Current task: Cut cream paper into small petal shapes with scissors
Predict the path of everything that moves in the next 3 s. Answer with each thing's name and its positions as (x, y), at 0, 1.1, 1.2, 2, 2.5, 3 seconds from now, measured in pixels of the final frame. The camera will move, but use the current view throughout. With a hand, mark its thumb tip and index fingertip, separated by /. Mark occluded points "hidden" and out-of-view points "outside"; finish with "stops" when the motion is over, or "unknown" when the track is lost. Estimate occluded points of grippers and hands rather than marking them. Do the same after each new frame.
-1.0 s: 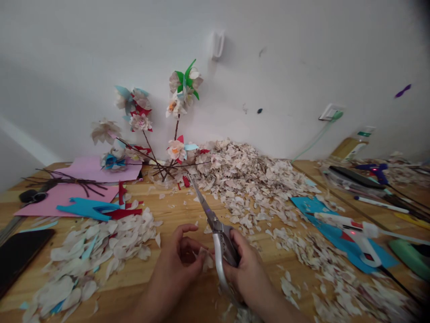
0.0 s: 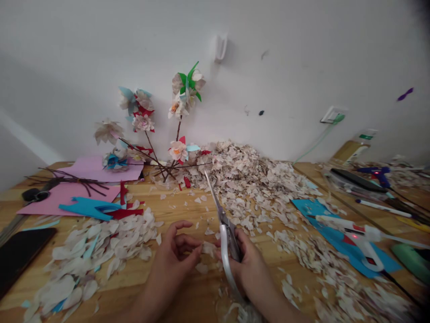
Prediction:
left hand: (203, 244)/(190, 227) (208, 247)/(196, 229) (209, 247)/(196, 227) (211, 254)/(197, 224) (211, 248)/(197, 223) (207, 246)/(194, 223)

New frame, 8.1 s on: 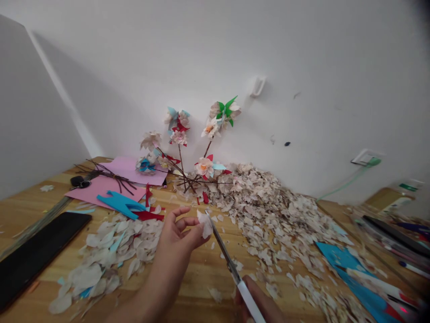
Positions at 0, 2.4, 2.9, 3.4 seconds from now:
small cream paper piece: (205, 224) (219, 250) (236, 303) (240, 272)
left hand: (207, 220)/(188, 210) (220, 251)/(219, 223) (228, 302)/(238, 257) (240, 275)/(223, 250)

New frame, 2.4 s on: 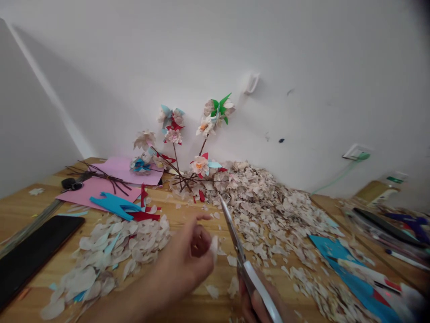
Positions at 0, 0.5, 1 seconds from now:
small cream paper piece: (214, 248) (231, 299) (235, 268)
left hand: (215, 249)/(214, 221) (223, 298)/(233, 254) (235, 271)/(218, 248)

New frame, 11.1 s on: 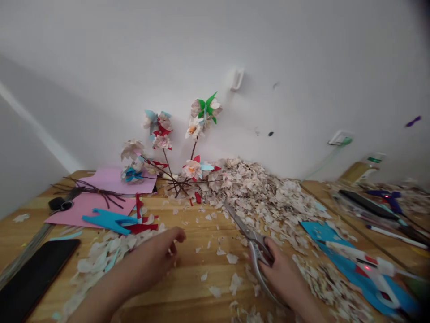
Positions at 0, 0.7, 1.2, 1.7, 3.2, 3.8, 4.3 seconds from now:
silver scissors: (254, 240) (279, 227) (303, 220) (290, 219) (278, 218) (254, 220) (258, 223)
bunch of cream paper offcuts: (243, 312) (264, 316) (267, 290) (270, 266) (257, 251) (256, 260) (253, 263)
left hand: (173, 253)/(187, 243) (248, 322)/(261, 303) unknown
right hand: (252, 256)/(256, 249) (283, 240)/(285, 236) (299, 227)/(303, 229) (280, 227)/(284, 228) (267, 224)/(264, 223) (256, 232)/(258, 227) (255, 236)/(258, 231)

